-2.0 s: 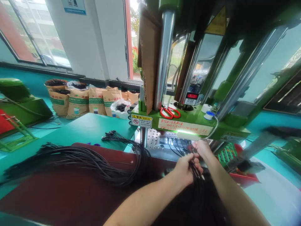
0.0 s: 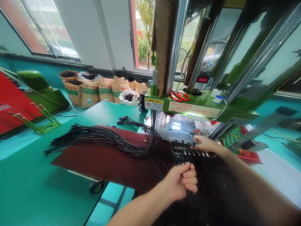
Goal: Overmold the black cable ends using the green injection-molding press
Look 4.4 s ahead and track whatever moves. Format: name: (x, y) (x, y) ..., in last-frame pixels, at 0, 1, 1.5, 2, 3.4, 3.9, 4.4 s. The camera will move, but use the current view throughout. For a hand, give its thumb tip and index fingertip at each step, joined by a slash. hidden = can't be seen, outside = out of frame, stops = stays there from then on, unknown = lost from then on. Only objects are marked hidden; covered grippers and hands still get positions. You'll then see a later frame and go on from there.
slotted metal jig bar: (190, 153) (190, 153) (193, 148) (195, 143) hidden (185, 122) hidden
bunch of black cables: (187, 168) (129, 122) (137, 125) hidden hidden hidden hidden
bunch of black cables: (203, 167) (203, 167) (208, 163) (215, 158) hidden (195, 135) (195, 136)
left hand: (190, 165)/(191, 168) (127, 117)/(126, 117) (136, 118)/(135, 121) (208, 177)/(202, 179) unknown

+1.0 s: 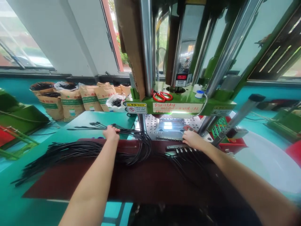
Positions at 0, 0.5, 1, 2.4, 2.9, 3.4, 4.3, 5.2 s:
slotted metal jig bar: (181, 147) (183, 144) (185, 140) hidden (173, 120) hidden hidden hidden
bunch of black cables: (115, 130) (125, 131) hidden hidden hidden hidden hidden hidden
bunch of black cables: (187, 163) (192, 159) (197, 155) hidden (182, 132) (182, 133) (175, 133) (172, 131)
left hand: (112, 124)/(111, 125) (123, 124)/(122, 127) (199, 172)/(194, 174) unknown

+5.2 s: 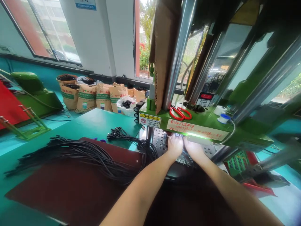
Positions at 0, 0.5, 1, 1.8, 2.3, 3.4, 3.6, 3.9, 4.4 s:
bunch of black cables: (187, 161) (188, 161) (194, 162) (189, 162) (188, 162) (189, 160) (193, 162) (193, 161) (191, 161)
left hand: (180, 141)/(181, 142) (180, 140)/(180, 141) (180, 141)/(180, 141) (180, 140)/(180, 142) (180, 140)/(180, 141) (182, 140)/(179, 138) (185, 142)/(183, 139) (186, 144)/(184, 141) (178, 142)/(175, 134)
right hand: (187, 142)/(183, 139) (188, 142)/(186, 139) (193, 143)/(190, 147) (187, 141)/(186, 142) unknown

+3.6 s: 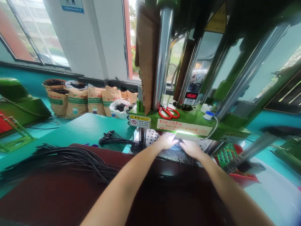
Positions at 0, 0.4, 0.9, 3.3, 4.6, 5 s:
bunch of black cables: (185, 158) (184, 158) (183, 157) (190, 169) stops
left hand: (177, 140)/(175, 138) (178, 141)/(177, 139) (170, 140)/(168, 133) unknown
right hand: (182, 142)/(181, 140) (178, 142)/(178, 140) (173, 140)/(172, 139) outside outside outside

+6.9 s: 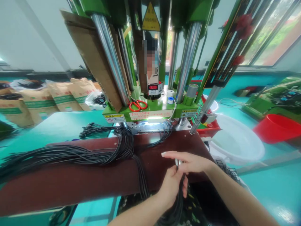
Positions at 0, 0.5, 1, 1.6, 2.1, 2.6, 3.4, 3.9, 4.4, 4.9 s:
slotted metal jig bar: hidden hidden (171, 136) (195, 154) (189, 152) (192, 151) (186, 151) (188, 154) (186, 153) (185, 155)
bunch of black cables: (180, 188) (167, 176) (162, 178) (178, 183) (183, 187) (181, 185) (179, 189) (180, 187) (178, 187) (177, 185)
left hand: (184, 165)/(187, 173) (171, 151)/(172, 157) (169, 151)/(168, 156) (190, 164)/(187, 166) (194, 168)/(193, 171) (186, 156)/(184, 160) (183, 154)/(183, 159) (190, 157)/(186, 165) (182, 151)/(180, 158) (183, 152)/(178, 157)
right hand: (177, 168)/(164, 155) (177, 132)/(173, 128) (183, 142)/(183, 141) (198, 156)/(194, 160) (196, 159)/(189, 159) (199, 158)/(192, 152) (195, 159)/(189, 153) (196, 160)/(190, 153) (194, 160)/(188, 153) (194, 162)/(188, 154)

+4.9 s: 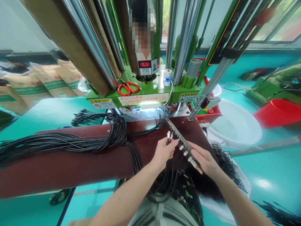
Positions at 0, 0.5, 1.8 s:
left hand: (179, 140)/(174, 144) (169, 133)/(168, 139) (167, 135)/(163, 143)

